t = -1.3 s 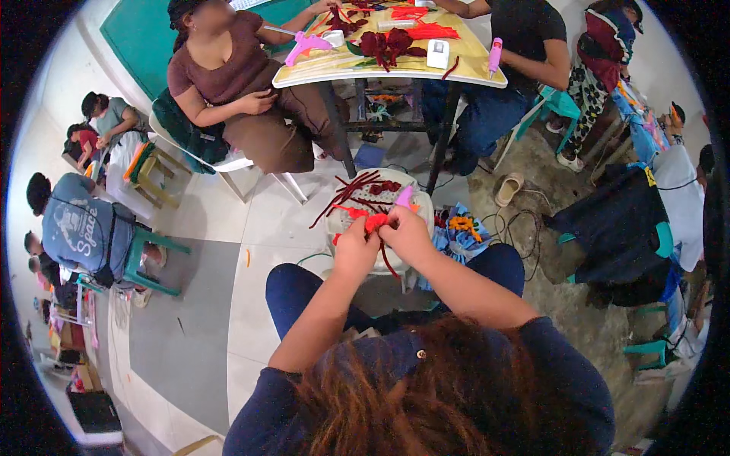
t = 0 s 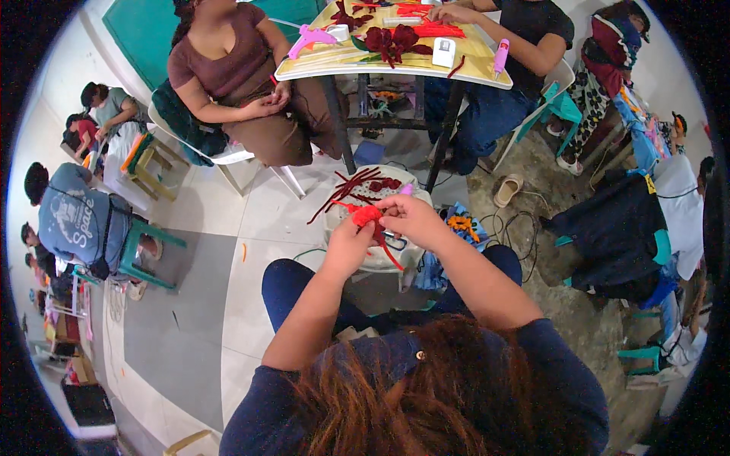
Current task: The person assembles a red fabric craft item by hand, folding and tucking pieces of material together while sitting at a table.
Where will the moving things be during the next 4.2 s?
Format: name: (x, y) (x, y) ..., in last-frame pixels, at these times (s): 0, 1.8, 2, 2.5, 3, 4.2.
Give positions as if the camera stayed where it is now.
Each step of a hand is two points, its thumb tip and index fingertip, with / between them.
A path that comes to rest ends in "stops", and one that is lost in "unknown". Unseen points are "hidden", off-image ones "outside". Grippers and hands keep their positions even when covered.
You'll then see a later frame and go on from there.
red pipe-cleaner flower: (366, 215) (379, 224) (383, 218) (389, 222) (390, 224) (414, 235)
left hand: (371, 225)/(373, 217) (375, 245)/(380, 249) (372, 239)/(380, 247) (376, 244)/(379, 249) (381, 248)/(372, 250) (400, 262)/(395, 264)
right hand: (382, 220)/(381, 212) (372, 233)/(370, 227) (374, 230)/(372, 228) (378, 234)/(376, 230) (379, 233)/(378, 227) (398, 244)/(385, 231)

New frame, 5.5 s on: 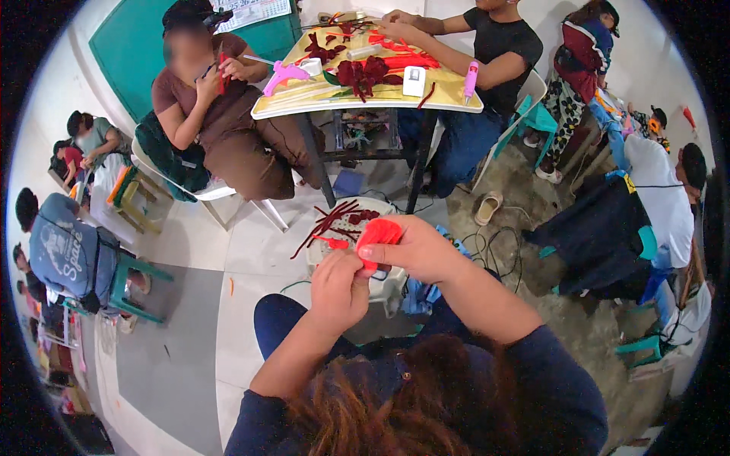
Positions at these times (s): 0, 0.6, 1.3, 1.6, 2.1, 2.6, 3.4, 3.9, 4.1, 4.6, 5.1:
red pipe-cleaner flower: (378, 236) (361, 243) (356, 249) (350, 250) (349, 245) (348, 244) (353, 247) (355, 241) (356, 244) (365, 252) (357, 268)
left hand: (367, 267)/(364, 263) (363, 273)/(359, 261) (359, 272)/(356, 263) (352, 258)/(344, 241) (347, 253)/(342, 234) (350, 251)/(343, 231) (350, 260)/(347, 232) (351, 258)/(361, 248) (351, 260)/(361, 251) (360, 280)/(363, 280) (347, 285)/(350, 280)
right hand: (361, 253)/(358, 246) (361, 253)/(353, 246) (363, 255)/(364, 253) (362, 259)/(366, 255) (359, 251)/(357, 235) (357, 251)/(354, 235) (357, 253)/(357, 245) (366, 253)/(356, 244) (366, 258)/(354, 249) (359, 264)/(357, 262) (351, 283)/(352, 272)

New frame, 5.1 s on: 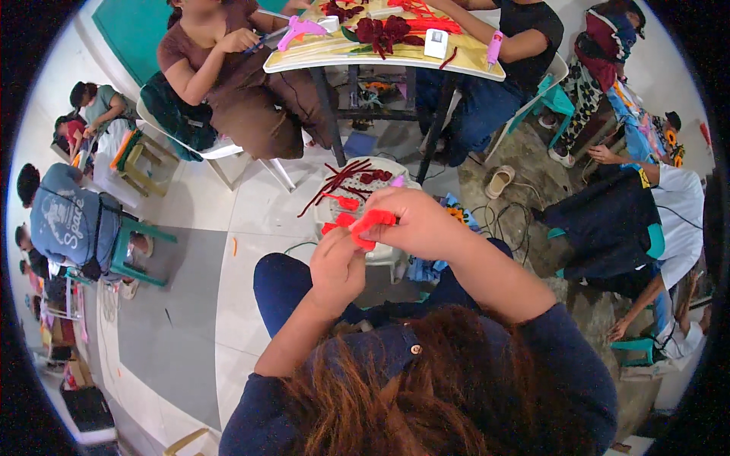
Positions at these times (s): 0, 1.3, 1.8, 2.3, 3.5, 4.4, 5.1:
red pipe-cleaner flower: (372, 223) (373, 219) (369, 213) (371, 220) (367, 237) (371, 242) (361, 241)
right hand: (366, 239)/(366, 228) (363, 231)/(363, 231) (361, 229)/(360, 225) (359, 239)/(356, 231) (371, 244)/(375, 241) (377, 249)/(379, 255) (371, 258)/(370, 264)

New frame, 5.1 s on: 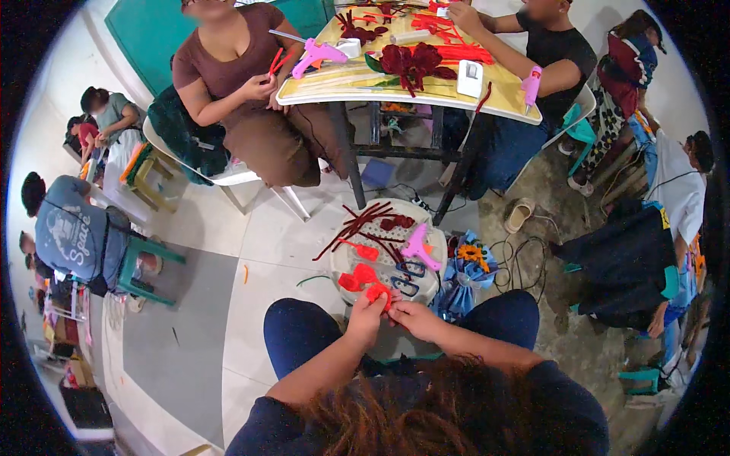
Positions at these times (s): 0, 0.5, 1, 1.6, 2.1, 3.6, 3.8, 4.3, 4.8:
red pipe-cleaner flower: (379, 294) (382, 297) (371, 296) (362, 292) (361, 293) (368, 286) (377, 286) (386, 280) (320, 260)
left hand: (383, 293)/(389, 289) (389, 294)/(400, 291) (379, 291)/(389, 296) (368, 288)/(379, 292) (368, 289)/(376, 286) (378, 288)/(386, 290) (387, 284)/(395, 287) (387, 284)/(397, 281) (323, 260)/(333, 259)
right hand: (389, 313)/(387, 316) (394, 318)/(392, 319) (385, 314)/(382, 316) (375, 309)/(376, 313) (375, 301)/(373, 306) (379, 304)/(379, 309) (386, 299)/(386, 306) (395, 294)/(392, 295) (398, 307)/(396, 308)

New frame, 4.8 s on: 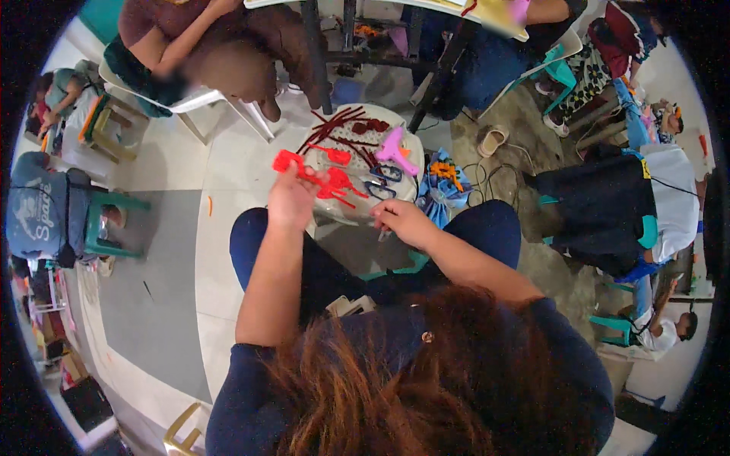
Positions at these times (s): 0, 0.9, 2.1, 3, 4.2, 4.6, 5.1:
red pipe-cleaner flower: (289, 163) (309, 153) (327, 152) (339, 155) (391, 188) (384, 205) (355, 195)
pink hot glue gun: (394, 149) (390, 147) (430, 139) (395, 149) (407, 151) stops
left hand: (292, 162)/(302, 160) (313, 160)/(316, 153) (326, 159)/(332, 153) (338, 167)/(345, 159) (380, 219)/(374, 210) (373, 230)/(384, 238) (358, 217)/(366, 213)
right hand: (376, 213)/(372, 216) (396, 166)/(403, 149) (433, 165)/(430, 154) (412, 167)/(413, 141) (391, 189)/(386, 175) (385, 209)/(374, 190) (379, 219)/(374, 193)

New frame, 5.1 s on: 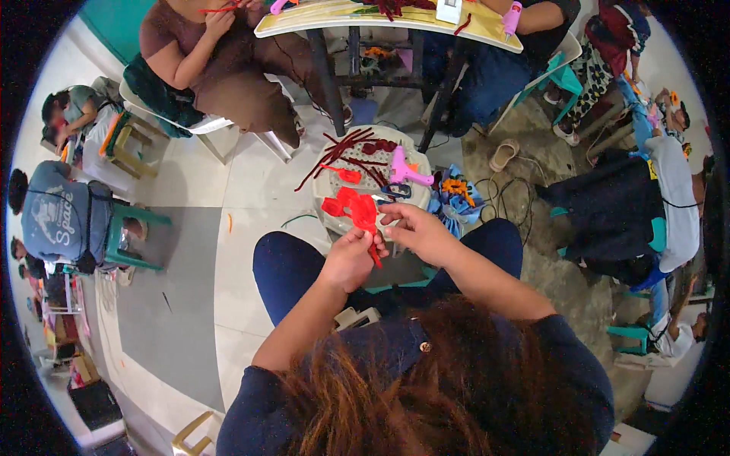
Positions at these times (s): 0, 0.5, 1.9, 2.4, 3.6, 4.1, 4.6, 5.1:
red pipe-cleaner flower: (363, 212) (378, 215) (369, 221) (371, 218) (372, 219) (372, 221) (385, 214) (370, 180)
left hand: (366, 232)/(373, 228) (373, 229)/(374, 204) (367, 221)/(367, 204) (374, 218)/(370, 200) (368, 215)/(367, 205) (369, 219)/(368, 213) (386, 224)/(380, 201) (368, 181)/(376, 177)
right hand: (384, 234)/(380, 210) (384, 218)/(387, 213) (379, 238)/(379, 223) (387, 227)/(383, 219) (382, 231)/(386, 224) (380, 239)/(380, 228) (391, 216)/(393, 215) (394, 186)/(383, 171)

